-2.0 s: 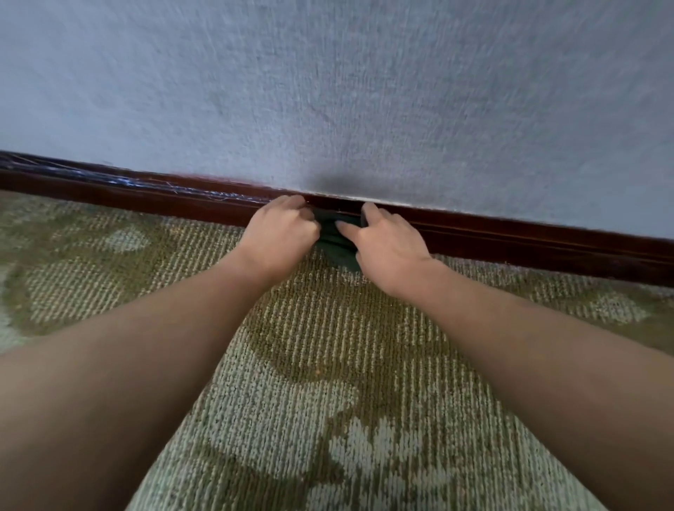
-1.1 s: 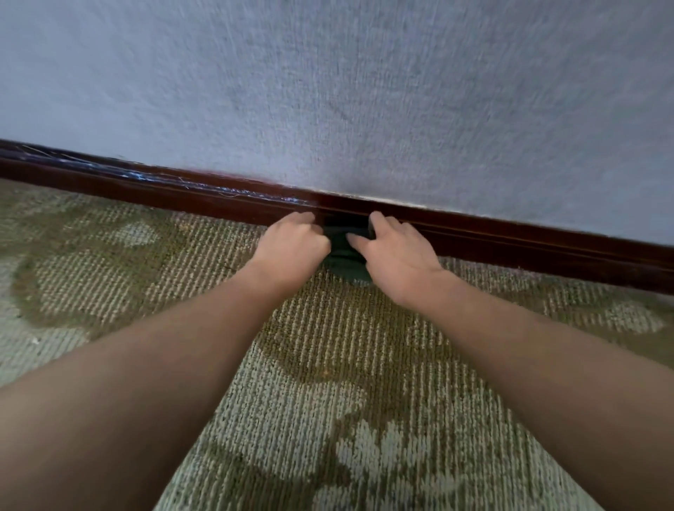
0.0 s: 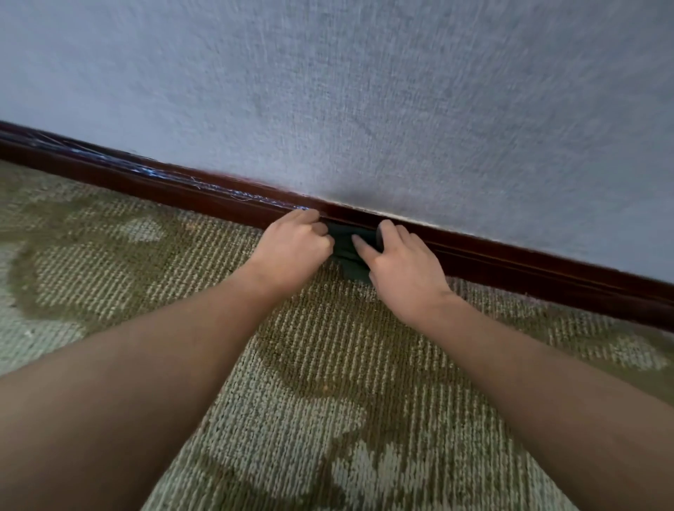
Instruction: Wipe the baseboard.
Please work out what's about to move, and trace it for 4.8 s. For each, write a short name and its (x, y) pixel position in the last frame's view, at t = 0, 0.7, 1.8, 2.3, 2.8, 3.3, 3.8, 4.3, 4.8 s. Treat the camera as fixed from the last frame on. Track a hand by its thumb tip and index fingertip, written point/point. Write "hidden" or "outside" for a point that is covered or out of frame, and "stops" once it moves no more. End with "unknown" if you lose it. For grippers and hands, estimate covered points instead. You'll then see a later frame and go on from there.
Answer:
dark green cloth: (349, 250) (326, 235) (319, 234) (309, 251) (324, 242) (317, 224) (268, 215) stops
left hand: (317, 247)/(329, 243) (287, 216)/(304, 211) (280, 214)/(293, 211) (282, 247)/(295, 243) (288, 242)/(300, 237) (288, 226)/(274, 234) (230, 220)/(237, 213) (226, 224)/(234, 219) (214, 226)/(231, 219)
right hand: (373, 259)/(352, 221) (346, 238)/(335, 206) (342, 238)/(327, 209) (331, 264)/(316, 234) (356, 248)/(337, 215) (345, 228)/(322, 192) (295, 213)/(277, 177) (308, 234)/(282, 192) (296, 242)/(276, 194)

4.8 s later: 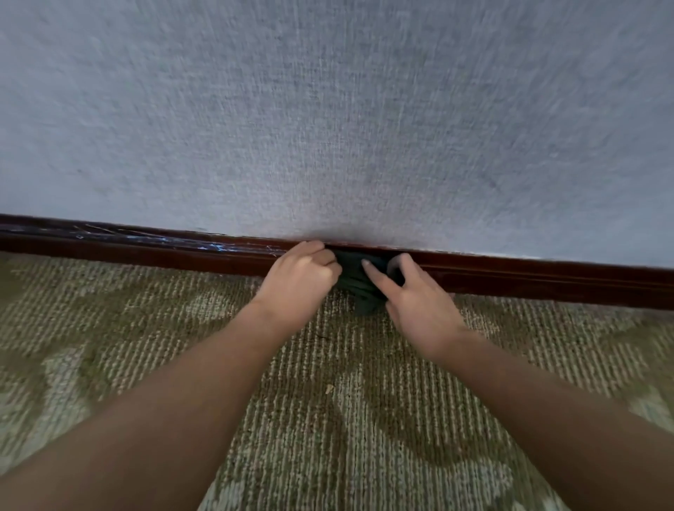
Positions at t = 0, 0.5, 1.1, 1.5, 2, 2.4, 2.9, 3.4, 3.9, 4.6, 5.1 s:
dark green cloth: (358, 277) (360, 277) (361, 276) (405, 281) (341, 273) (313, 270) (295, 270) (301, 271) (292, 268) (286, 273) (293, 282)
left hand: (302, 294)/(320, 284) (322, 276)/(335, 265) (305, 292)/(320, 283) (369, 271)/(376, 264) (298, 268)/(313, 261) (267, 269)/(282, 260) (251, 260)/(272, 247) (260, 263)/(275, 256) (250, 265)/(265, 256) (239, 286)/(253, 284) (257, 285)/(269, 280)
right hand: (388, 296)/(361, 249) (399, 299)/(375, 257) (402, 286)/(369, 247) (468, 314)/(428, 268) (382, 283)/(347, 244) (347, 277)/(319, 239) (329, 279)/(298, 241) (338, 282)/(309, 244) (331, 281)/(302, 243) (342, 281)/(302, 247) (344, 297)/(305, 259)

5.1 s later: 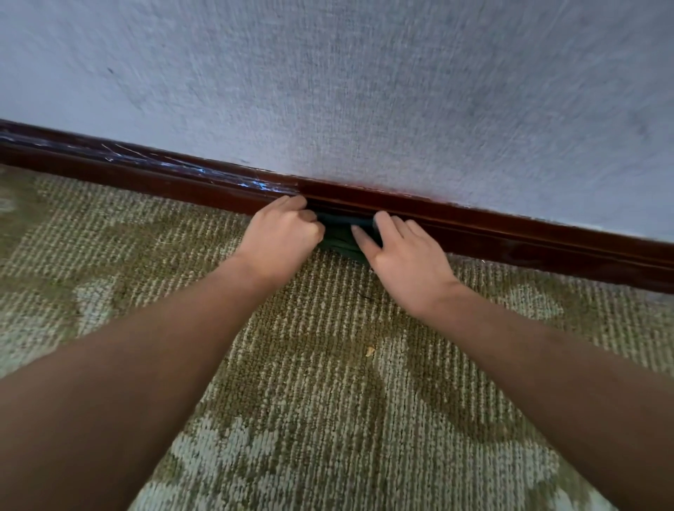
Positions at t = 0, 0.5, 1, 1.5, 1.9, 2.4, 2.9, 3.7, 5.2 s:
dark green cloth: (340, 235) (332, 219) (336, 222) (363, 229) (340, 228) (326, 221) (323, 214) (289, 211) (257, 211)
left hand: (301, 234)/(313, 230) (277, 218)/(291, 206) (289, 212)/(297, 209) (321, 218)/(323, 223) (299, 226)/(302, 233) (297, 219)/(284, 228) (300, 213)/(279, 221) (251, 193)/(254, 199) (222, 203)/(233, 194)
right hand: (395, 258)/(356, 211) (384, 231)/(354, 183) (382, 226)/(349, 185) (411, 238)/(377, 192) (379, 241)/(347, 197) (358, 225)/(339, 196) (355, 226)/(336, 218) (331, 210)/(307, 173) (284, 210)/(253, 170)

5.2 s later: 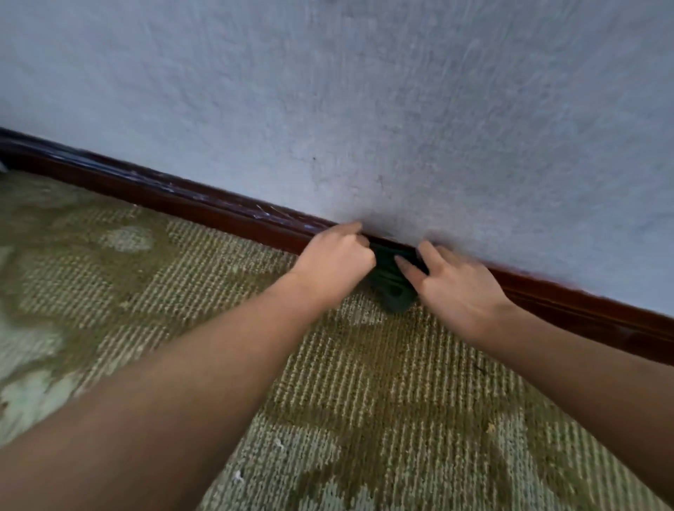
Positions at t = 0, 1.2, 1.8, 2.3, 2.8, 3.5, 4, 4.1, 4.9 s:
dark green cloth: (391, 276) (390, 275) (370, 280) (352, 261) (334, 249) (327, 255) (327, 253) (327, 254) (324, 267)
left hand: (360, 266)/(367, 258) (345, 282)/(357, 276) (339, 288)/(343, 289) (321, 268)/(313, 278) (289, 245)/(294, 245) (281, 250)/(290, 248) (291, 245)/(294, 247) (299, 241)/(293, 250) (284, 276)/(292, 268)
right hand: (417, 278)/(391, 239) (433, 285)/(394, 248) (404, 300)/(382, 271) (384, 276)/(366, 248) (366, 254)/(340, 217) (364, 268)/(338, 225) (364, 271)/(337, 229) (365, 274)/(341, 230) (368, 283)/(338, 244)

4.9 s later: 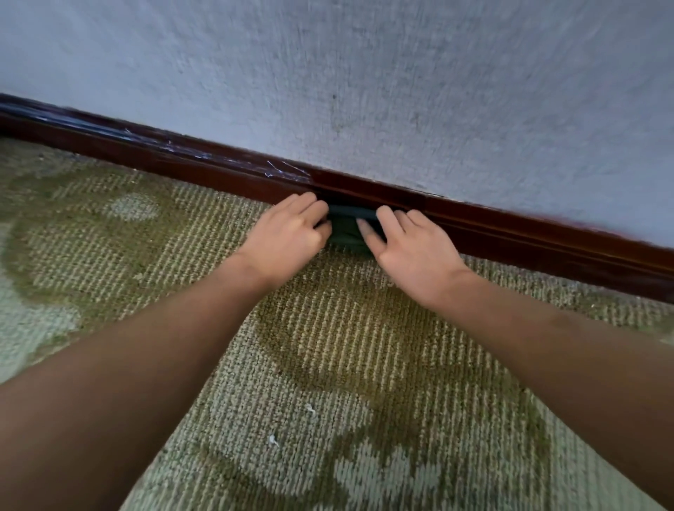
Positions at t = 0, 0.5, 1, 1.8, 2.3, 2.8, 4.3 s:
dark green cloth: (347, 229) (406, 228) (381, 233) (345, 218) (346, 216) (347, 200) (333, 204)
left hand: (303, 240)/(311, 232) (361, 227)/(368, 223) (338, 238)/(345, 234) (294, 221)/(298, 217) (284, 223)/(295, 216) (282, 204)/(301, 193) (296, 193)/(294, 201)
right hand: (396, 244)/(361, 202) (448, 236)/(415, 190) (425, 258)/(399, 217) (391, 225)/(354, 178) (388, 227)/(352, 177) (388, 211)/(356, 164) (388, 235)/(359, 191)

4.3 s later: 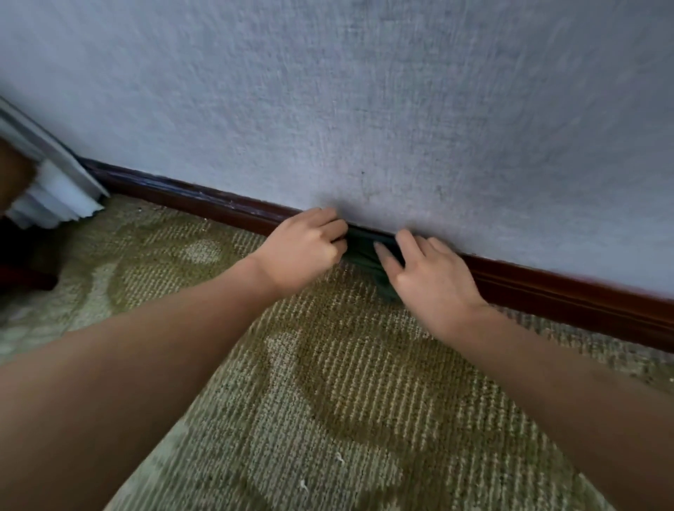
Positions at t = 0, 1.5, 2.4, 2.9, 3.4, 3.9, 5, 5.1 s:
dark green cloth: (366, 257) (312, 244) (323, 248) (313, 255) (302, 240) (302, 240) (280, 239) (281, 237)
left hand: (331, 249)/(330, 254) (269, 224)/(282, 224) (280, 260)/(281, 253) (268, 276)/(275, 267) (258, 247)/(262, 239) (255, 238)/(262, 230) (238, 232)/(244, 235) (235, 230)/(241, 229)
right hand: (421, 287)/(393, 243) (363, 286)/(342, 239) (374, 293)/(352, 244) (358, 291)/(341, 252) (338, 251)/(316, 211) (334, 249)/(315, 210) (308, 243)/(292, 205) (307, 241)/(291, 202)

